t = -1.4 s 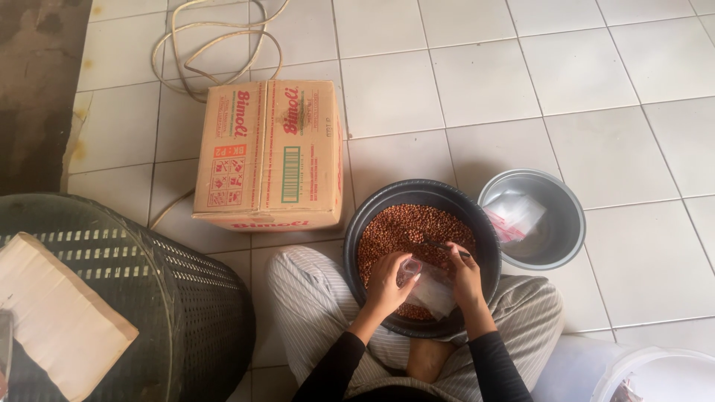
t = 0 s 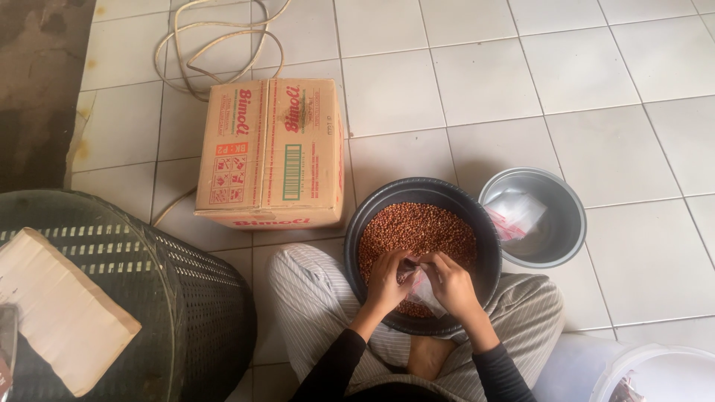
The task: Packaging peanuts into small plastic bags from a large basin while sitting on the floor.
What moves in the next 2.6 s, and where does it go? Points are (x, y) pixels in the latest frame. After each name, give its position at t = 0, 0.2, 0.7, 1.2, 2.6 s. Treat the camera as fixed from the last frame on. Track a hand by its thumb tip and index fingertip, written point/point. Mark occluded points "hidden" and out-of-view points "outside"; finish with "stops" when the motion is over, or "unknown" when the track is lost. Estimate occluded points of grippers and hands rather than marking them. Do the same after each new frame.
dark spoon: (418, 264) (428, 257) (448, 228) (417, 238) (445, 256)
right hand: (420, 266)/(419, 263) (442, 258)/(438, 260) (464, 234)/(460, 229) (424, 238)/(419, 237) (461, 250)/(453, 251)

